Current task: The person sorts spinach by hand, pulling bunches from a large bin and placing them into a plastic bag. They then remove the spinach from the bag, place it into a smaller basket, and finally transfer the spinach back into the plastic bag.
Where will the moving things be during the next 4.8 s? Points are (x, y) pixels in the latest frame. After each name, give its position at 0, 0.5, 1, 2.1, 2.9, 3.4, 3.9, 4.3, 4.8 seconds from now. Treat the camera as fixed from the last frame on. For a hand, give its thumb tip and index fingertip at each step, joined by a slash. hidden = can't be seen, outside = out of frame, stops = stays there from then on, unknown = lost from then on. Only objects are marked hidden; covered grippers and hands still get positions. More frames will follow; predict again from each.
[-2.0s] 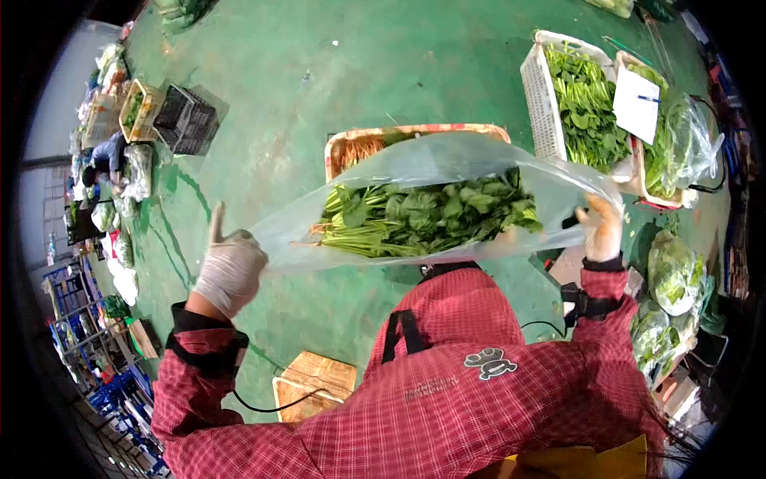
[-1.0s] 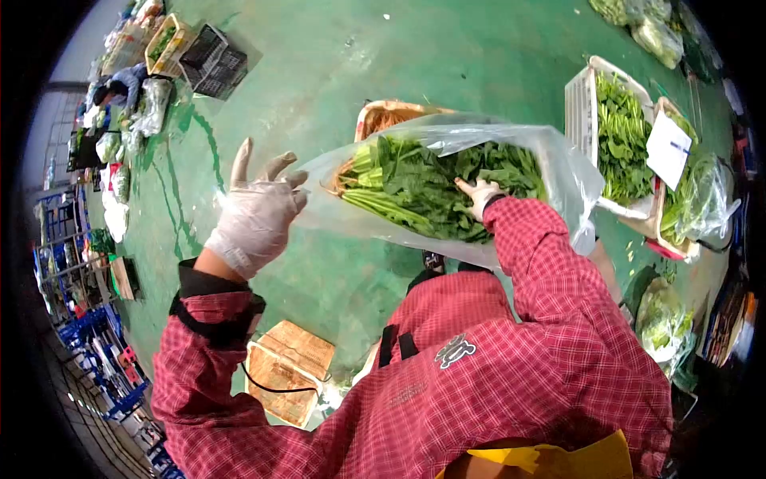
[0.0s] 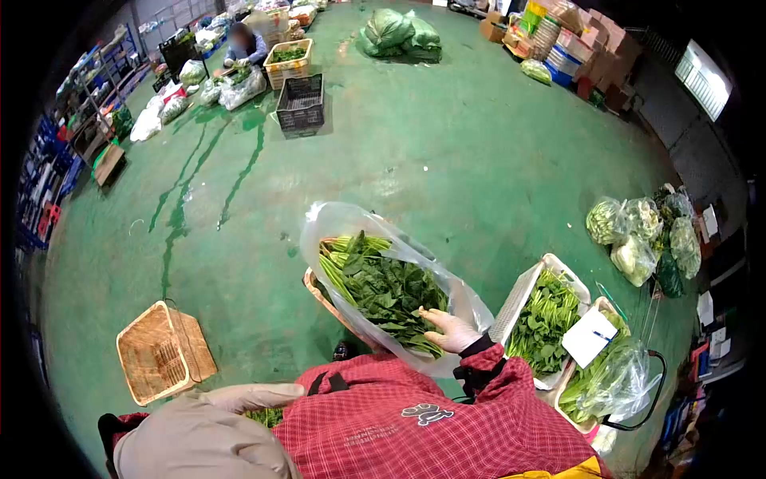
bunch of spinach with roots: hidden hidden hidden (303, 450) (303, 450) (303, 466) (352, 477) outside (322, 466)
right hand: (426, 334)/(421, 311) (429, 340)/(422, 314) (442, 343)/(435, 317) outside (253, 451)/(237, 436) (281, 454)/(274, 454) (305, 473)/(303, 475) outside (298, 478)/(296, 478)

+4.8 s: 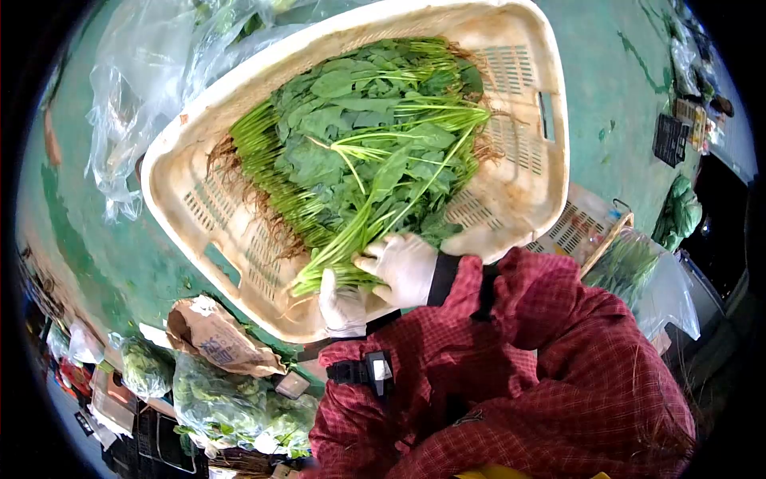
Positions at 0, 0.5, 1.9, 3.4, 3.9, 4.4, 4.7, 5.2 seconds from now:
bunch of spinach with roots: (359, 249) (353, 262) (397, 131) (473, 157) (505, 268) hidden hidden (654, 475)
left hand: (331, 274)/(330, 248) (329, 283)/(331, 268) (427, 70)/(427, 69) (492, 218)/(507, 162) (488, 363)/(529, 329) unknown
right hand: (382, 280)/(361, 257) (363, 188)/(329, 168) (464, 101)/(471, 111) (510, 194)/(497, 164) (517, 341)/(555, 314) unknown

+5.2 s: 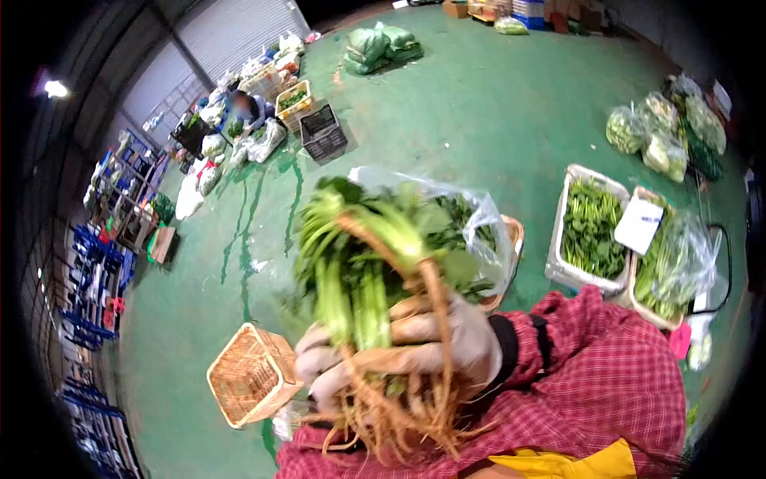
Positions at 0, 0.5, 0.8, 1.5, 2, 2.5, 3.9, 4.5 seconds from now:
clear plastic bag of spinach: (461, 228) (461, 228) (461, 228) (402, 214) (411, 195) (409, 203) (432, 207) (418, 214)
bunch of spinach with roots: (373, 293) (427, 197) (413, 215) (421, 212) (429, 200) (452, 231) (431, 237) (431, 237)
left hand: (391, 357)/(353, 340) (429, 198)/(414, 186) (393, 205)/(391, 201) (353, 182)/(350, 167) (353, 168)/(354, 151) (354, 183)/(352, 161) (368, 165)/(369, 148) (357, 164)/(363, 160)
right hand: (404, 382)/(366, 356) (407, 187)/(392, 170) (381, 186)/(374, 184) (367, 200)/(369, 196) (370, 181)/(371, 172) (411, 198)/(418, 199) (424, 186)/(425, 186) (413, 220)/(415, 207)

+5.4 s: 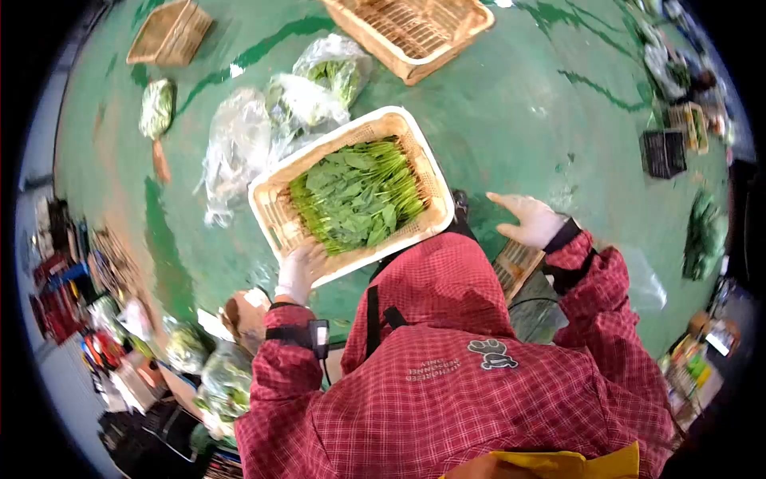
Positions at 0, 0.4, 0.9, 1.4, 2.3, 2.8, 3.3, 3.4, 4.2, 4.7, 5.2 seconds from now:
bunch of spinach with roots: (371, 192) (371, 192) (373, 190) (376, 191) (374, 191) (358, 198) (338, 204) (329, 207) (411, 132) (675, 340) (606, 334)
left hand: (306, 246)/(313, 239) (382, 204)/(395, 209) (401, 212)/(403, 209) (400, 207)/(402, 206) (390, 200)/(395, 195) (367, 213)/(381, 203) (360, 230)/(377, 223) (354, 226)/(372, 220) (515, 233)/(528, 216) (636, 352)/(642, 315) (586, 339)/(583, 335)
right hand: (502, 229)/(494, 193) (374, 146)/(375, 135) (379, 152)/(388, 144) (372, 150)/(383, 148) (370, 162)/(377, 160) (366, 190)/(376, 173) (355, 224)/(339, 190) (348, 227)/(327, 190) (408, 238)/(403, 186) (620, 408)/(647, 406) (582, 372)/(590, 364)

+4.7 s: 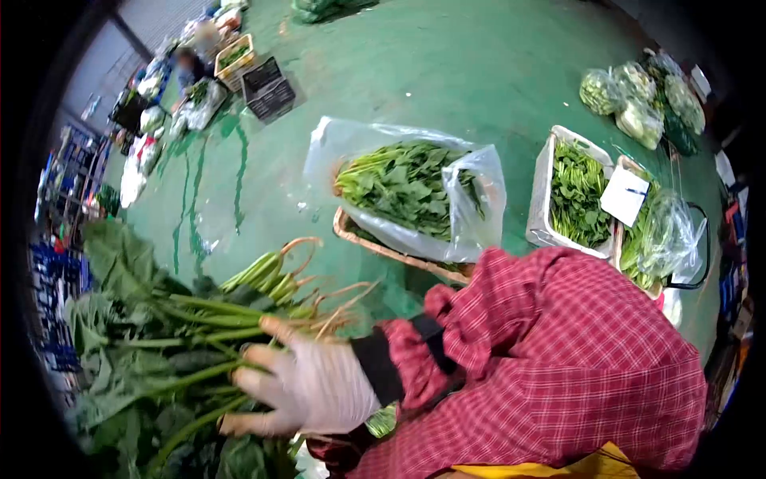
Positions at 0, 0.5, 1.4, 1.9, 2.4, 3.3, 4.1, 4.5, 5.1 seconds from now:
clear plastic bag of spinach: (407, 189) (407, 189) (464, 199) (463, 191) (468, 194) (435, 184) (415, 196) (404, 188) (409, 175)
bunch of spinach with roots: (191, 341) (380, 193) (412, 193) (414, 215) (429, 177) (418, 201) (406, 186) (427, 201) (425, 189)
left hand: (244, 383)/(230, 363) (400, 218)/(410, 205) (406, 197)/(418, 197) (459, 238)/(466, 241) (464, 177)/(467, 136) (472, 200)/(465, 177) (325, 171)/(331, 172) (310, 190)/(314, 191) (331, 123)/(339, 124)
right hand: (277, 425)/(229, 418) (447, 201)/(441, 177) (538, 221)/(532, 223) (541, 209)/(536, 206) (551, 184)/(548, 185) (522, 152)/(526, 142) (398, 212)/(376, 193) (402, 180)/(416, 177) (389, 198)/(378, 177)

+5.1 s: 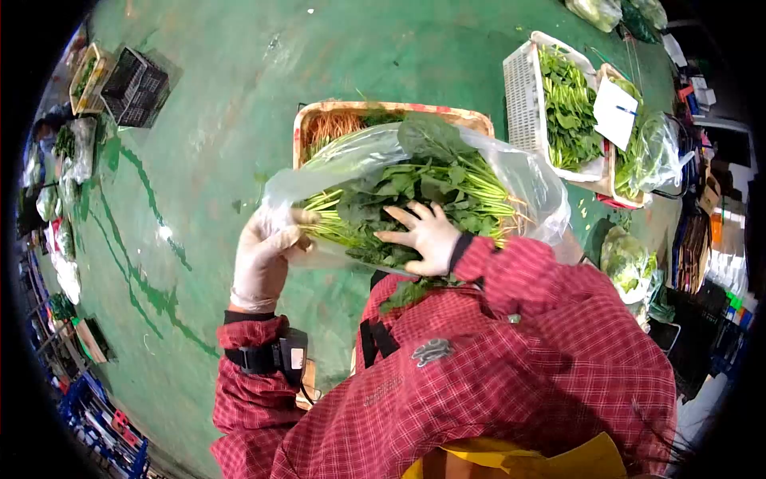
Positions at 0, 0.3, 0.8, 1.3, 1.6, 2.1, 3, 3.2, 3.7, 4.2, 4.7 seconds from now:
clear plastic bag of spinach: (419, 198) (407, 202) (405, 187) (401, 180) (400, 189) (420, 195) (440, 172) (429, 177) (411, 198) stops
bunch of spinach with roots: (437, 198) (423, 216) (417, 194) (424, 180) (420, 183) (453, 198) (470, 169) (456, 178) (433, 217) (433, 217) hidden
left hand: (294, 233)/(299, 208) (278, 201)/(278, 173) (237, 230)/(244, 219) (237, 201)/(248, 194) (258, 218)/(269, 212) (287, 258)/(283, 249) (305, 135)/(303, 114) (313, 169)/(293, 161) (361, 383)/(359, 378) (487, 417)/(485, 411) (525, 407)/(524, 402)
right hand: (413, 256)/(384, 229) (434, 176)/(437, 150) (399, 171)/(394, 138) (438, 258)/(419, 246) (409, 226)/(395, 218) (577, 185)/(605, 155) (604, 165)/(597, 137) (589, 162)/(578, 138) (647, 95)/(655, 55) (490, 420)/(460, 423) (490, 467)/(475, 470)

